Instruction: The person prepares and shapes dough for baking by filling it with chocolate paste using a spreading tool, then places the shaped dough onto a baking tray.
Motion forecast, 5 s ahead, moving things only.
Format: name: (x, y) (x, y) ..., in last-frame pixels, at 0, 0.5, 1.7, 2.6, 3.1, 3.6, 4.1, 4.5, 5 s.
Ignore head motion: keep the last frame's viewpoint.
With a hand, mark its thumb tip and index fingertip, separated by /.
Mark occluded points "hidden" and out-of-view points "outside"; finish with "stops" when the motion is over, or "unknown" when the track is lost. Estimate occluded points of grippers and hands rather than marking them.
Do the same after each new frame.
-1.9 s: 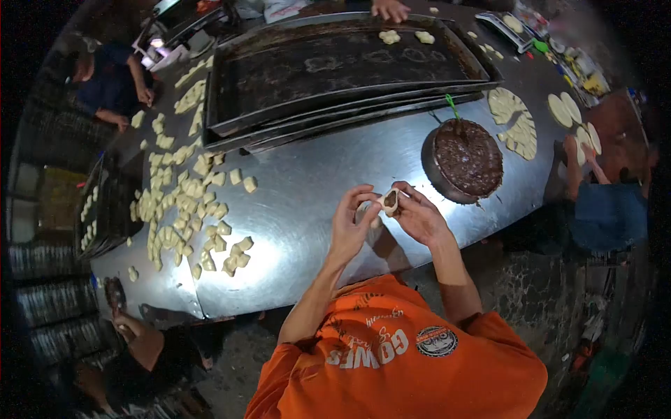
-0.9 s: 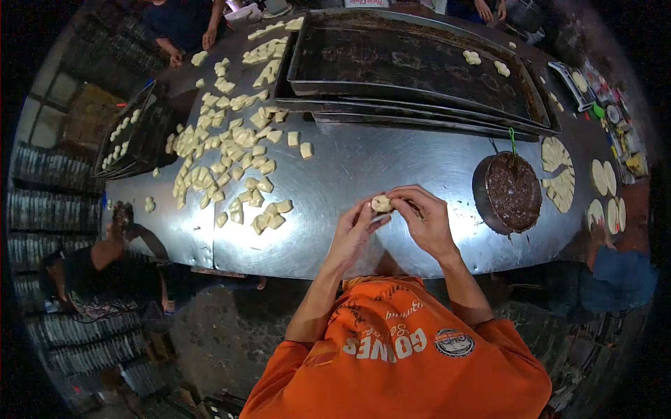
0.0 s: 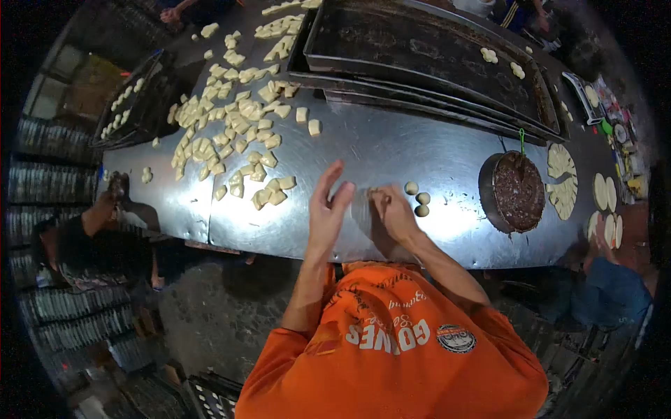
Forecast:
small dough ball: (373, 194) hidden hidden (410, 195) (402, 198) (376, 190) (378, 190) (367, 123) (349, 42)
cluster of dough balls: (419, 199) (419, 199) (419, 199) (422, 196) (411, 194) (384, 188) (378, 188) (366, 121) (348, 42)
left hand: (351, 186)/(341, 165) (313, 200)/(311, 184) (349, 200)/(350, 191) (410, 202)/(413, 183) (400, 205)/(408, 178) (375, 198)/(378, 178) (375, 215)/(367, 177) (393, 193)/(388, 167) (352, 48)/(351, 42)
right hand: (377, 208)/(375, 202) (365, 232)/(360, 225) (376, 202)/(377, 195) (420, 210)/(431, 203) (413, 204)/(414, 185) (386, 201)/(385, 180) (377, 205)/(388, 180) (412, 195)/(420, 177) (437, 190)/(439, 178)

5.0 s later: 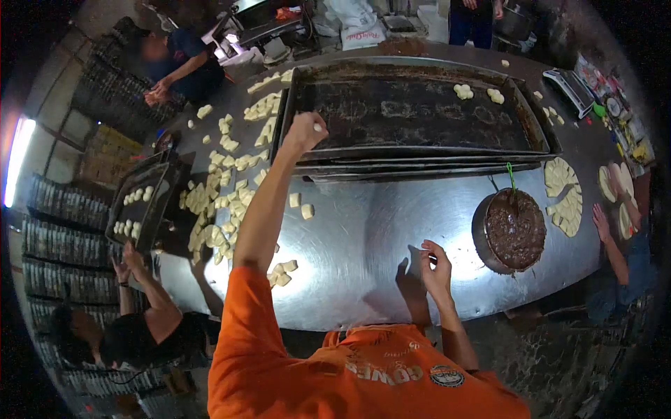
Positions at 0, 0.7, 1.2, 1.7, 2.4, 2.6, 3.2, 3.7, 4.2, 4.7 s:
small dough piece: (295, 199) (329, 225) (361, 249) (317, 278) (321, 285) (322, 287) (325, 293) (321, 263) stops
small dough piece: (307, 211) (307, 211) (338, 232) (374, 257) (382, 271) (385, 275) (394, 289) (345, 258) stops
small dough piece: hidden hidden hidden hidden hidden hidden (289, 266) (291, 265) (348, 302) (343, 299)
left hand: (323, 133)/(320, 127) (290, 191)/(280, 191) (361, 244)/(353, 241) (334, 276)/(319, 264) (350, 283)/(342, 277) (332, 271)/(324, 267) (339, 284)/(333, 278) (286, 261)/(272, 262) (343, 297)/(337, 293) (340, 300)/(336, 293)
right hand: (425, 255)/(426, 242) (425, 248)/(423, 241) (371, 265)/(372, 247) (371, 259)/(369, 250) (378, 287)/(377, 284) (382, 265)/(385, 262) (395, 283)/(399, 272) (372, 265)/(371, 255) (385, 301)/(384, 290) (387, 298)/(387, 294)

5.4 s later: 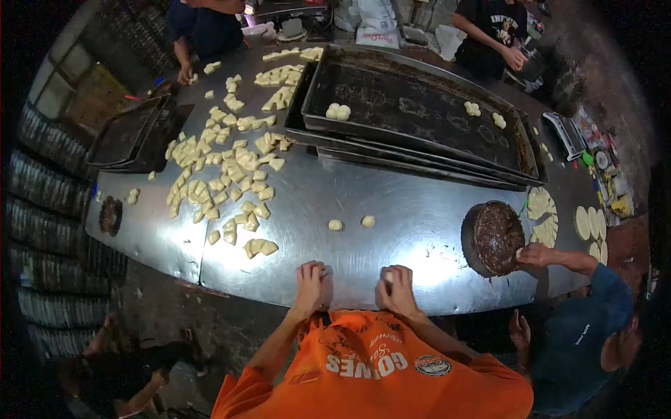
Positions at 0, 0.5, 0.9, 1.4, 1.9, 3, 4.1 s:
small dough piece: (323, 272) (370, 222) (391, 228) (420, 253) (487, 246) (414, 238) (395, 262)
small dough piece: (388, 277) (386, 267) (384, 260) (382, 249) (382, 249) hidden hidden
left hand: (325, 272)/(321, 263) (370, 232)/(373, 216) (385, 226)/(387, 220) (415, 256)/(413, 250) (421, 261)/(421, 249) (401, 236)/(405, 216) (376, 250)/(375, 228)
right hand: (383, 279)/(389, 269) (370, 259)/(374, 250) (406, 244)/(404, 232) (427, 256)/(421, 247) (489, 251)/(490, 246) (418, 254)/(421, 237) (398, 276)/(397, 268)

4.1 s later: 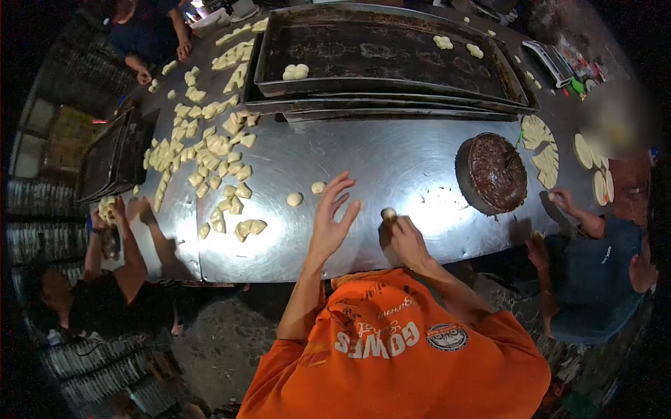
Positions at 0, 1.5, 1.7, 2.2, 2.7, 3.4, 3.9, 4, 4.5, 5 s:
small dough piece: (389, 214) (401, 211) (391, 193) (390, 189) stops
small dough piece: hidden (306, 204) (321, 196) (377, 190) (480, 186) (433, 195) (375, 193) (381, 194) (351, 217) hidden
left hand: (359, 205)/(353, 182) (305, 205)/(305, 197) (314, 199)/(315, 191) (370, 191)/(367, 184) (414, 215)/(411, 198) (421, 202)/(421, 182) (366, 198)/(370, 176) (370, 206)/(372, 183) (354, 221)/(346, 205) (298, 225)/(295, 217)
right hand: (395, 228)/(392, 220) (409, 206)/(413, 195) (390, 200)/(392, 186) (388, 191)/(380, 180) (481, 190)/(480, 184) (449, 191)/(441, 183) (386, 203)/(382, 186) (383, 199)/(380, 188) (362, 213)/(359, 207) (346, 219)/(343, 213)

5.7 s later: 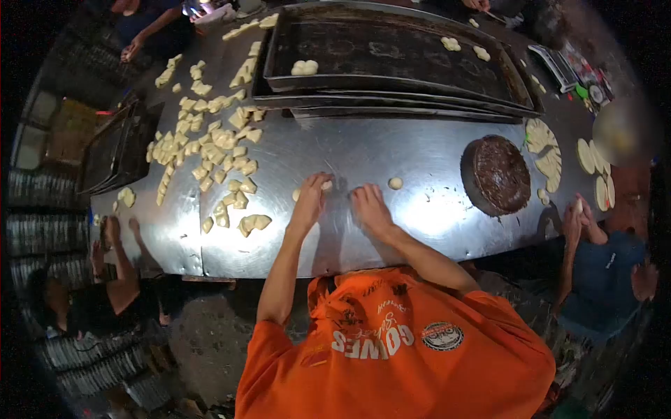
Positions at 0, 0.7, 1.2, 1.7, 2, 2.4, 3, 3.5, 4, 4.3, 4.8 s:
small dough piece: (326, 185) (361, 186) (405, 201) (492, 188) (488, 190) (454, 195) (391, 188) (370, 200) (348, 210) hidden hidden
left hand: (324, 190)/(329, 177) (353, 187)/(355, 178) (403, 202)/(401, 198) (410, 198)/(418, 195) (400, 191)/(411, 191) (436, 199)/(441, 185) (359, 183)/(366, 161) (353, 205)/(358, 187) (326, 216)/(312, 198) (282, 211)/(274, 200) (287, 197)/(281, 186)
right hand: (358, 207)/(355, 199) (384, 187)/(383, 174) (420, 200)/(411, 192) (495, 194)/(495, 185) (490, 190)/(489, 185) (468, 192)/(460, 183) (397, 208)/(397, 182) (378, 203)/(375, 193) (361, 201)/(361, 199) (347, 222)/(344, 214) (354, 210)/(352, 203)

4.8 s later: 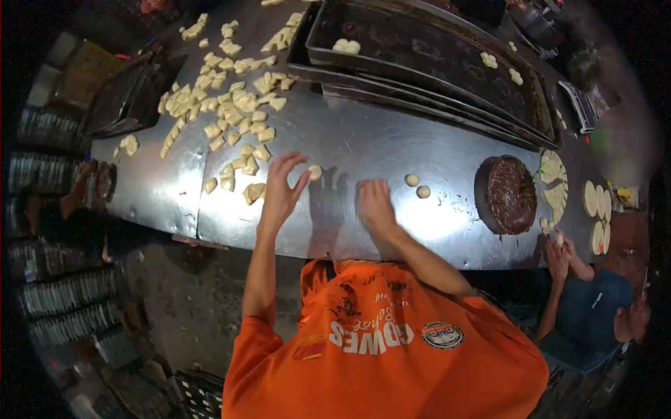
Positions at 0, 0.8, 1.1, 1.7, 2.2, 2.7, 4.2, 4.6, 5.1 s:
small dough piece: (313, 172) (343, 170) (404, 187) (479, 205) (503, 194) (496, 188) (377, 165) (361, 192) (345, 192)
small dough piece: hidden (425, 195) (429, 198) (438, 205) (438, 205) (438, 205) hidden hidden hidden
left hand: (306, 171)/(302, 158) (342, 168)/(344, 165) (399, 188)/(400, 181) (429, 214)/(431, 202) (413, 198)/(416, 189) (410, 196)/(413, 188) (365, 182)/(361, 147) (352, 198)/(357, 177) (346, 198)/(345, 180)
right hand: (367, 198)/(366, 191) (416, 201)/(427, 192) (405, 191)/(401, 178) (478, 210)/(478, 200) (504, 202)/(504, 191) (497, 187)/(497, 187) (386, 179)/(377, 167) (371, 195)/(370, 186) (361, 198)/(360, 188)

